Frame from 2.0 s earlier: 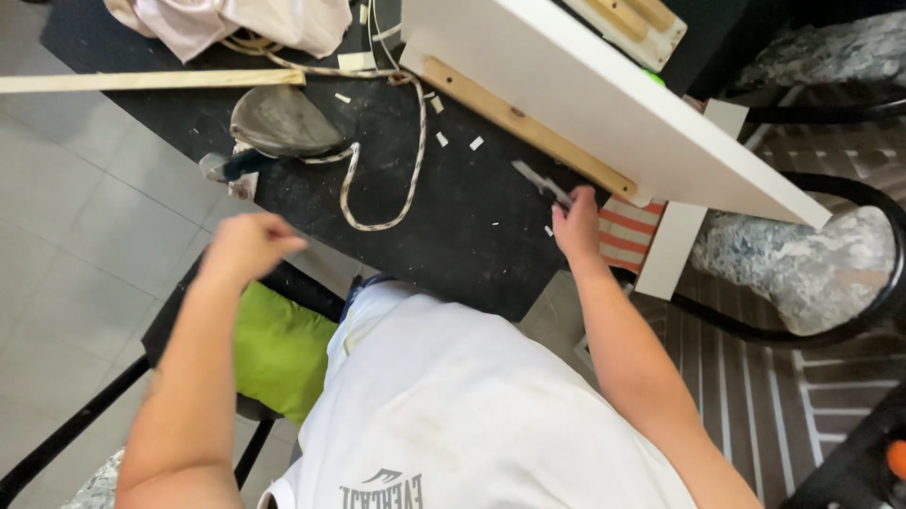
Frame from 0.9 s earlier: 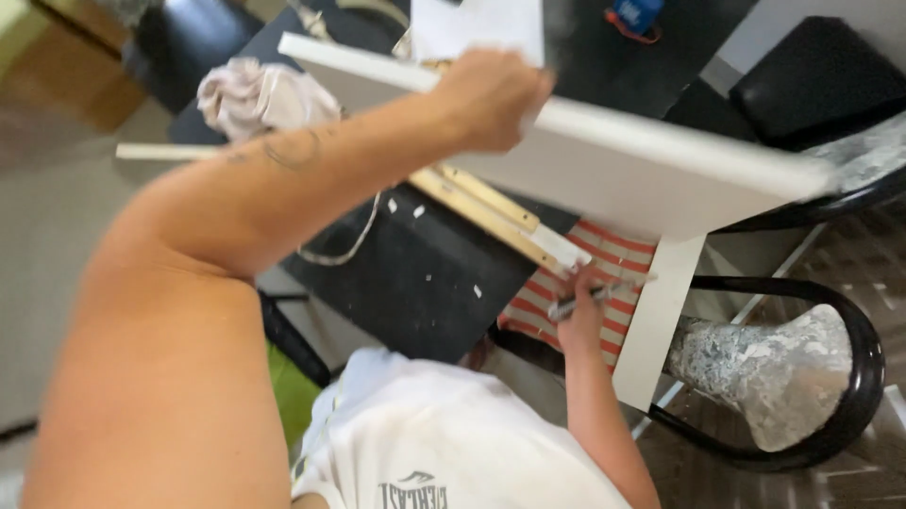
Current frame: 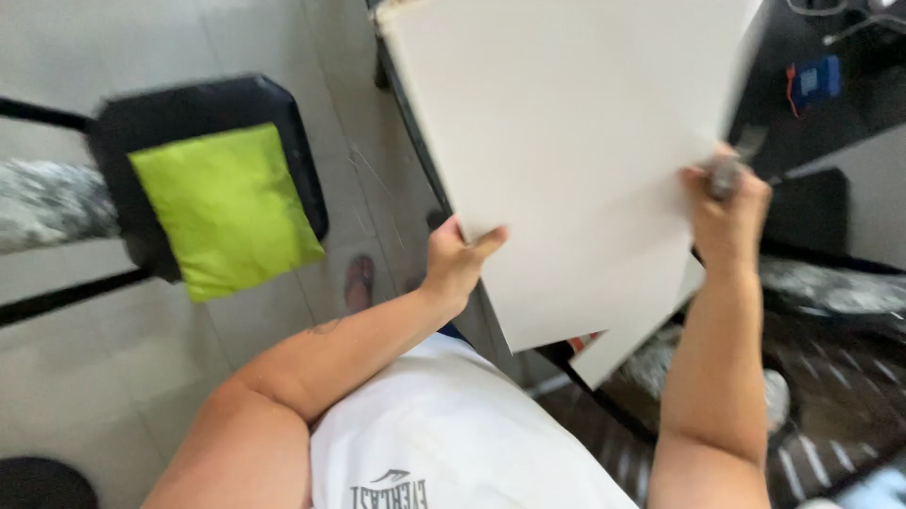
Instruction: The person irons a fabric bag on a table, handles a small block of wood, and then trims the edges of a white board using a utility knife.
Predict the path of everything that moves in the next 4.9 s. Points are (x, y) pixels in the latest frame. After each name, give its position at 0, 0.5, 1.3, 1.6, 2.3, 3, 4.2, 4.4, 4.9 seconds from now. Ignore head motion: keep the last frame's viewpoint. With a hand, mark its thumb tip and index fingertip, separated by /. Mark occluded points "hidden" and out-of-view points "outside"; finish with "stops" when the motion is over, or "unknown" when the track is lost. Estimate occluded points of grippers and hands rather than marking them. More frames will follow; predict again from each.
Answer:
white rectangular board: (566, 156) (480, 270) (491, 241) (492, 239) (475, 190) (467, 158) stops
utility knife: (728, 170) (560, 250) (558, 206) (555, 201) (354, 169) (365, 166) stops
left hand: (508, 230)/(492, 222) (444, 302)/(428, 303) (461, 264)/(442, 269) (460, 261)/(441, 265) (368, 174)/(366, 188) (350, 178)/(356, 164) (342, 175)/(357, 159) (345, 174)/(357, 160) (343, 183)/(357, 168)
right hand: (692, 168)/(695, 175) (539, 256)/(552, 245) (546, 218)/(556, 215) (546, 213)/(556, 211) (416, 183)/(418, 166) (385, 151)/(401, 138) stops

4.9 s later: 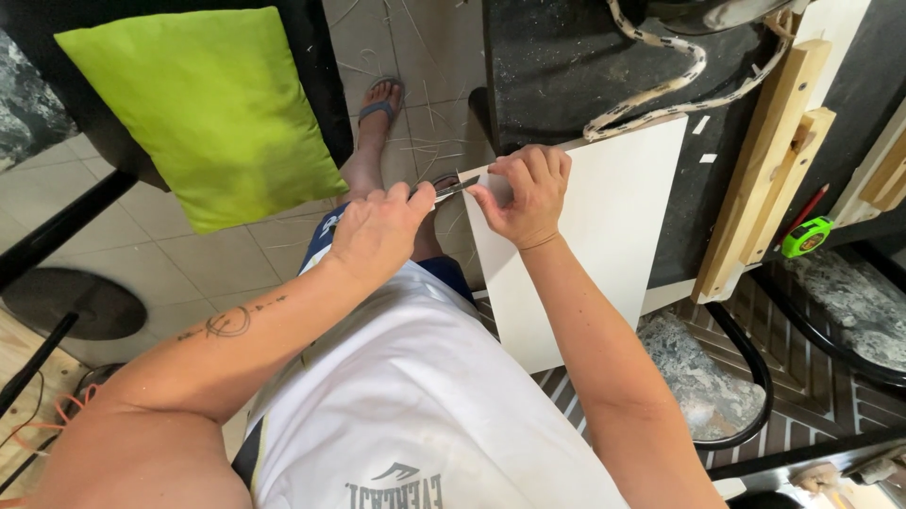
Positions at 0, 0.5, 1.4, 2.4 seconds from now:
utility knife: (440, 194) (444, 193) (411, 160) (436, 172)
left hand: (401, 215)/(421, 197) (403, 217)/(423, 194) (417, 174)/(405, 161) (444, 177)/(406, 187)
right hand: (470, 190)/(494, 174) (471, 186)/(495, 175) (462, 194)/(495, 177) (532, 196)/(556, 160)

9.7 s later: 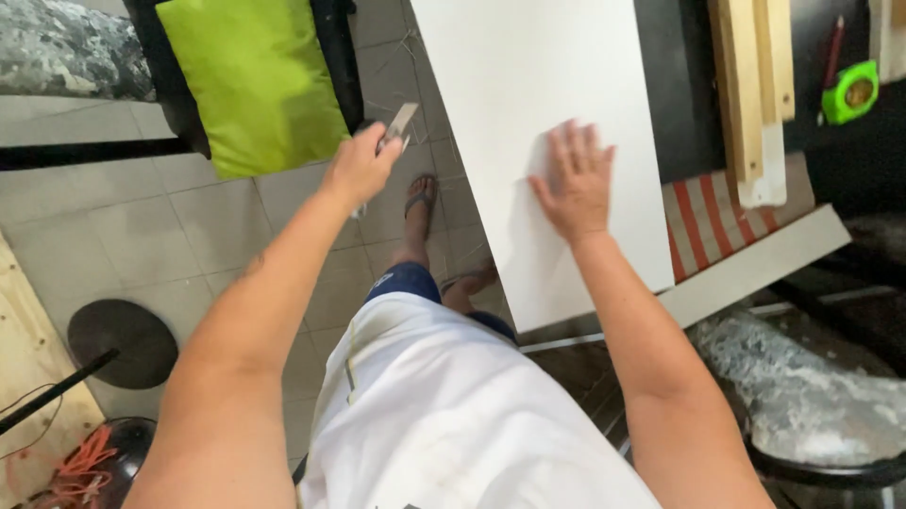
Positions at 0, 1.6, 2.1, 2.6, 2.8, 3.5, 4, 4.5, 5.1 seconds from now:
utility knife: (389, 137) (482, 270) (489, 293) (470, 272) (452, 225) (336, 133) (385, 52) (393, 27) (407, 40)
left hand: (403, 144)/(389, 153) (481, 264)/(465, 271) (489, 299)/(476, 300) (475, 279)/(460, 285) (457, 243)/(448, 238) (362, 139)/(352, 145) (387, 43)/(391, 54) (392, 30)/(403, 33) (403, 40)/(406, 43)

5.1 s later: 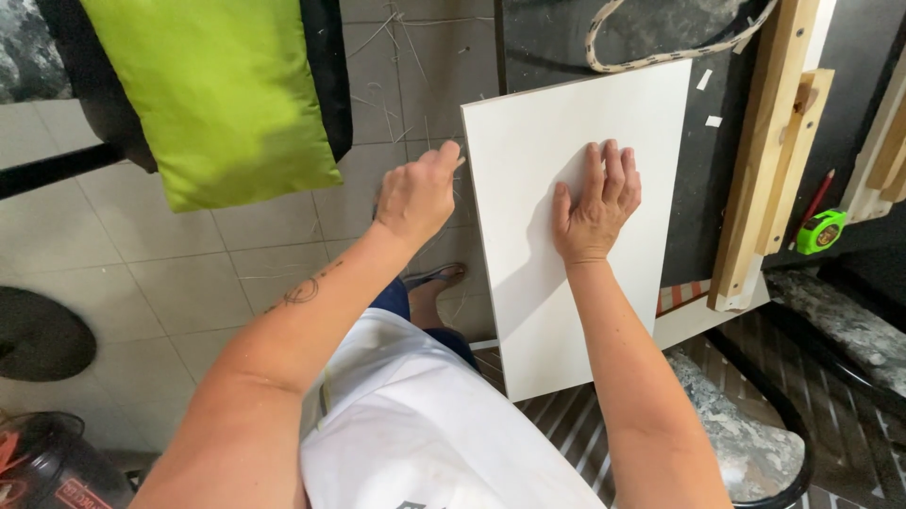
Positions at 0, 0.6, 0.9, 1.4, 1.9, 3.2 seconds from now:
utility knife: (453, 164) (461, 177) (455, 177) (471, 231) (477, 246) (483, 307)
left hand: (450, 166)/(450, 164) (448, 192)/(453, 187) (448, 189)/(450, 182) (450, 241)/(457, 232) (447, 267)/(464, 250) (455, 325)/(471, 309)
right hand: (559, 183)/(591, 144) (558, 182)/(590, 144) (561, 181)/(591, 142) (562, 179)/(592, 141) (565, 181)/(594, 143) (566, 237)/(602, 197)

